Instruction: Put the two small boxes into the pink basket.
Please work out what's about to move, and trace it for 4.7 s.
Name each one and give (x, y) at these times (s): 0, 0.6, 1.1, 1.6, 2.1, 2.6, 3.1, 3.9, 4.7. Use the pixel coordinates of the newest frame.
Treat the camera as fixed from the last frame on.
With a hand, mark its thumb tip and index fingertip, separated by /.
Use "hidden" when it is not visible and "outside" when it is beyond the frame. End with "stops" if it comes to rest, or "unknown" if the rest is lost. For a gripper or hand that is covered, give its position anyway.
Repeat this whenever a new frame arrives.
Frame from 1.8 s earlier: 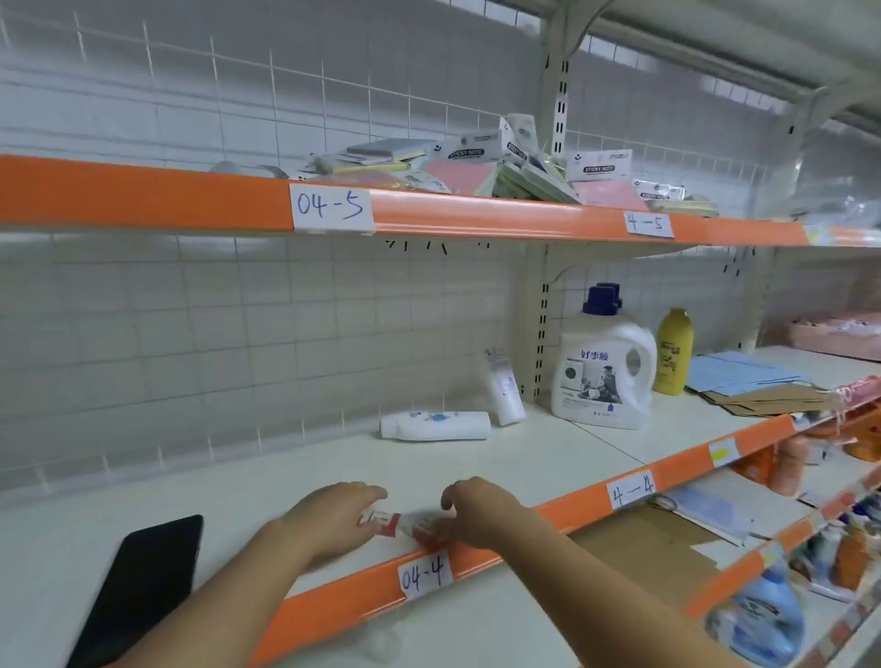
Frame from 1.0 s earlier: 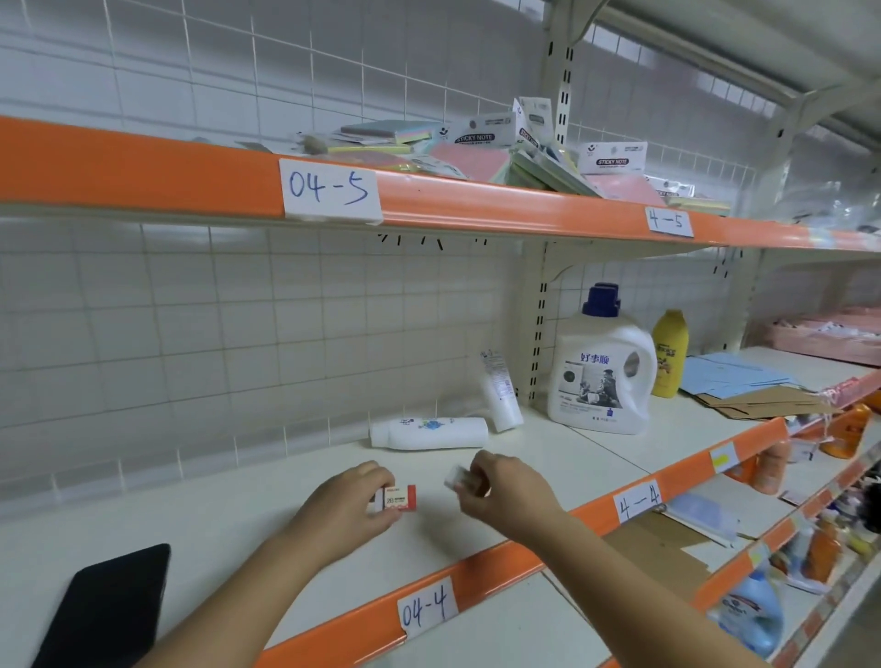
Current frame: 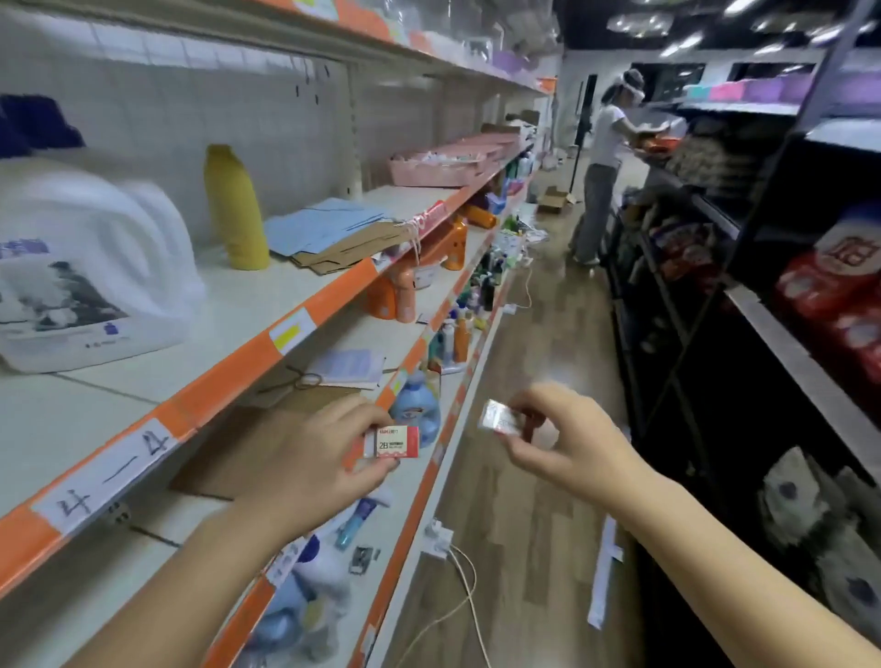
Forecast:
small red and white eraser box: (392, 441) (539, 404) (534, 298) (557, 267) (563, 232) (554, 217) (555, 192) (512, 143) (496, 127)
small red and white eraser box: (505, 420) (625, 423) (583, 325) (594, 280) (590, 247) (578, 230) (577, 202) (525, 149) (503, 125)
left hand: (397, 455)/(391, 436) (542, 410)/(538, 403) (536, 299)/(534, 301) (558, 269)/(556, 267) (566, 230)/(560, 233) (554, 217)/(552, 217) (555, 193)/(552, 191) (515, 144)/(510, 142) (500, 130)/(494, 127)
right hand: (497, 434)/(509, 421) (617, 416)/(622, 413) (576, 311)/(579, 307) (592, 264)/(592, 268) (587, 239)/(587, 237) (575, 218)/(576, 220) (577, 195)/(576, 194) (527, 147)/(525, 145) (506, 126)/(500, 125)

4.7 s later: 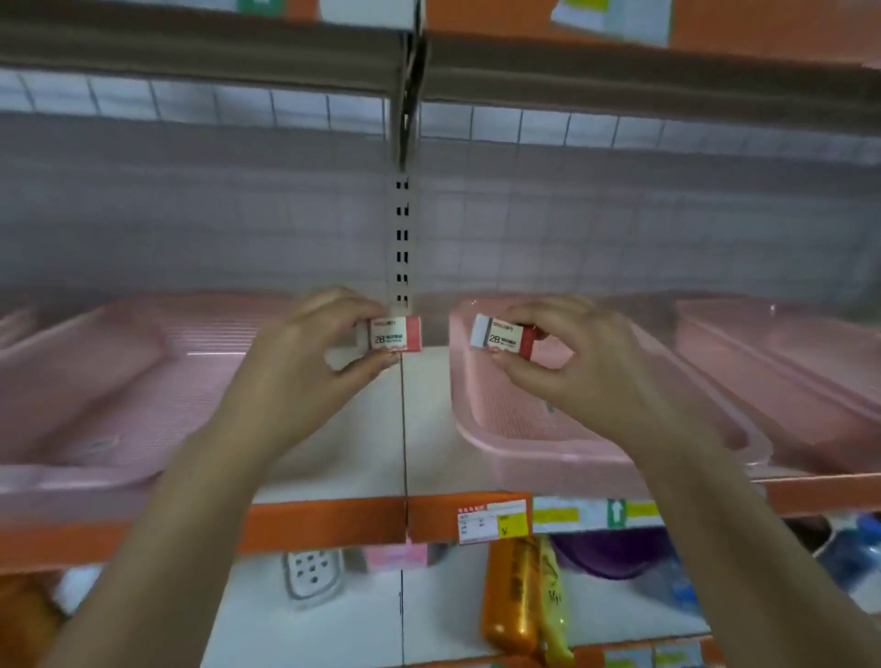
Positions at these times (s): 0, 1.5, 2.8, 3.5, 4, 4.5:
small red and white eraser box: (391, 333) (55, 333) (133, 345) (178, 299) (272, 363) (250, 360)
small red and white eraser box: (502, 336) (168, 349) (232, 363) (175, 361) stops
left hand: (391, 361)/(383, 324) (45, 340)/(42, 324) (127, 351)/(128, 335) (174, 311)/(176, 289) (172, 338)/(183, 312) (175, 323)/(180, 316)
right hand: (493, 353)/(492, 328) (149, 363)/(173, 348) (242, 372)/(221, 353) (177, 314)/(189, 296) (275, 364)/(292, 361) (264, 359)/(260, 359)

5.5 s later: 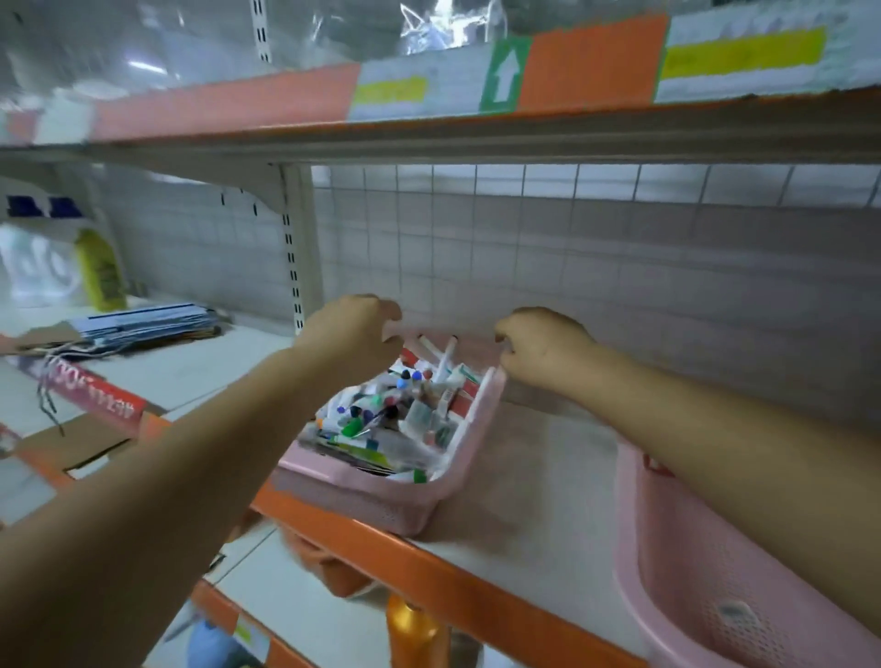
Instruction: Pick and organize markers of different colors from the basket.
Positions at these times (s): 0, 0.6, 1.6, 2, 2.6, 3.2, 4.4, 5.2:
white marker with lavender band: hidden hidden (389, 316) (332, 330) (332, 342) (337, 336) (326, 343) (311, 342)
plain white marker: hidden hidden hidden (428, 374) (410, 325) (356, 317) (333, 334) hidden
white marker with light blue cap: hidden hidden hidden hidden hidden hidden (410, 324) (329, 343)
left hand: (399, 330)/(399, 307) (346, 360)/(355, 349) (378, 311)/(386, 321) (333, 294)/(343, 304) (348, 307)/(350, 317) (355, 301)/(364, 302) (347, 304)/(347, 313) (322, 305)/(326, 320)
right hand: (510, 350)/(500, 340) (425, 371)/(419, 344) (434, 345)/(429, 332) (424, 379)/(426, 368) (454, 331)/(440, 327) (376, 356)/(370, 348) (460, 323)/(444, 325) (401, 389)/(408, 387)

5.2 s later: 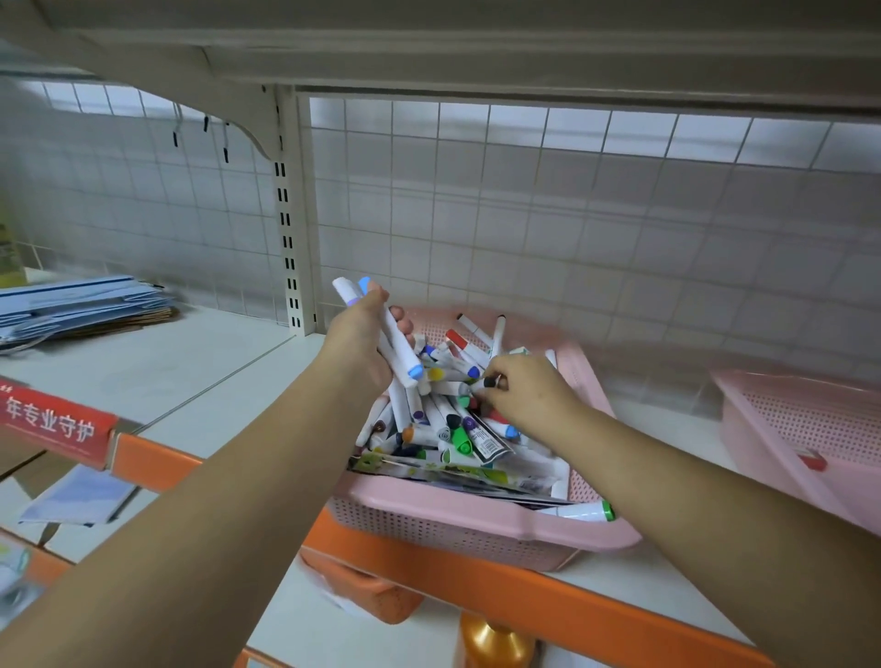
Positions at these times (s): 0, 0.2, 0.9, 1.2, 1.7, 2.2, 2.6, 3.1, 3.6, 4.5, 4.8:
white marker with lavender band: (369, 331) (378, 338) (391, 337) (388, 333) (401, 334) (438, 313) (706, 325) outside outside outside outside
plain white marker: hidden hidden (401, 337) (398, 330) (412, 329) (452, 311) (725, 311) outside outside hidden hidden
white marker with light blue cap: (392, 331) (391, 336) (409, 330) (411, 328) (428, 335) (471, 317) (775, 328) outside outside hidden hidden
white marker with black end: (486, 383) (522, 340) (455, 331) (440, 328) (438, 330) (483, 318) (765, 332) outside outside hidden hidden
left hand: (379, 282)/(391, 301) (409, 278)/(407, 306) (414, 278)/(430, 295) (425, 282)/(432, 279) (450, 298)/(454, 292) (483, 287)/(500, 275) (721, 278)/(746, 264) outside outside outside outside
right hand: (480, 384)/(481, 380) (506, 340)/(496, 346) (471, 358)/(467, 351) (460, 375)/(454, 347) (487, 378)/(445, 358) (525, 355)/(507, 326) (791, 376)/(746, 325) outside unknown

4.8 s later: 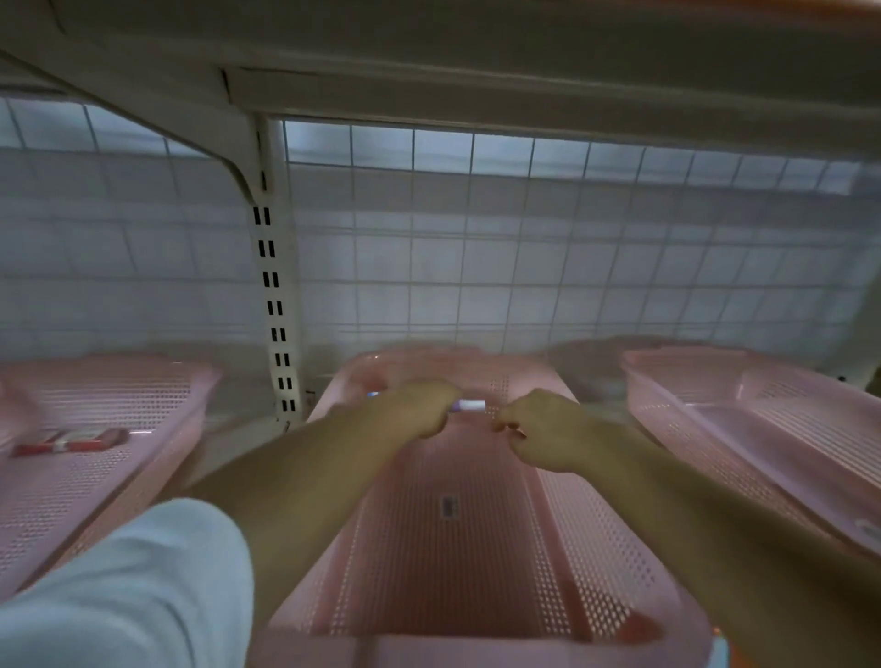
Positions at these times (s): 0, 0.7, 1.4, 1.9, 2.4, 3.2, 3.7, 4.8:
white marker with lavender band: (457, 405) (449, 442) (435, 436) (416, 440) hidden hidden hidden hidden
plain white marker: hidden (450, 437) (436, 430) (414, 434) hidden hidden hidden hidden
white marker with light blue cap: hidden (448, 426) (438, 423) (410, 434) (410, 434) hidden hidden hidden
white marker with black end: hidden (443, 420) (435, 417) (408, 422) hidden hidden hidden hidden
left hand: (446, 411)/(451, 408) (426, 451)/(420, 416) (391, 418)/(399, 407) (317, 359)/(331, 323) outside outside outside outside
right hand: (507, 429)/(484, 424) (508, 442)/(492, 439) (504, 431)/(486, 425) (413, 385)/(392, 346) outside outside outside outside

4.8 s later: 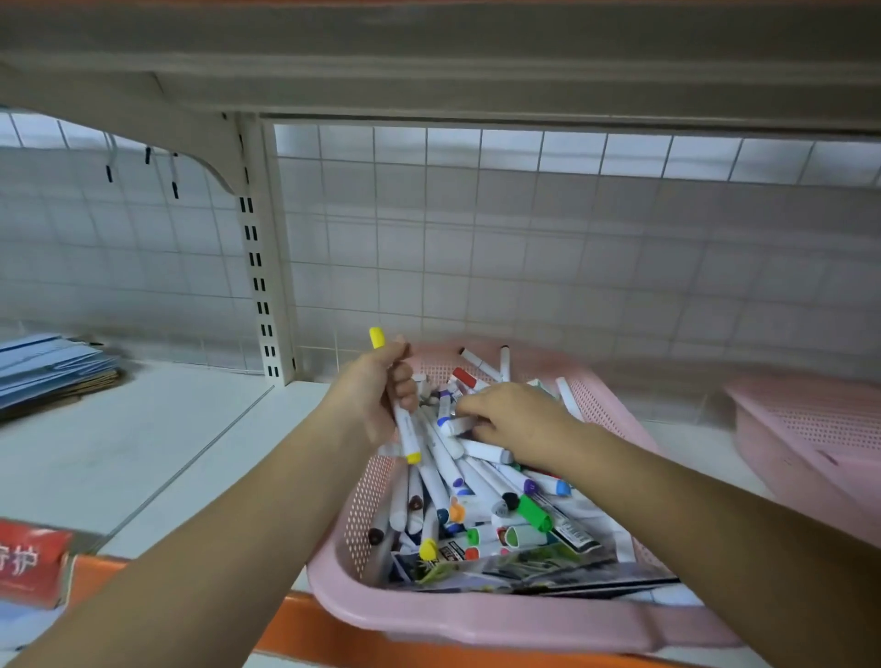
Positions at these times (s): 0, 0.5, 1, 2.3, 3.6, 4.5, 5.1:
white marker with pink band: (464, 423) (418, 388) (401, 395) (407, 395) (396, 400) (400, 407) (412, 412)
white marker with dark blue cap: hidden hidden (450, 384) (411, 384) (405, 390) (413, 399) (426, 407)
white marker with white cap: hidden hidden (484, 437) (435, 353) (418, 380) (426, 395) (440, 401)
white marker with purple end: hidden hidden hidden (505, 469) (450, 383) (463, 398) (454, 401)
left hand: (408, 341)/(414, 353) (401, 334)/(412, 342) (398, 337)/(407, 346) (410, 335)/(421, 335) (405, 338)/(410, 330) (427, 353)/(437, 337) (448, 359)/(457, 353)
right hand: (474, 420)/(459, 414) (485, 389)/(441, 367) (463, 398)/(484, 427) (459, 375)/(468, 386) (450, 387)/(443, 392) (473, 394)/(459, 380) (479, 379)/(462, 375)

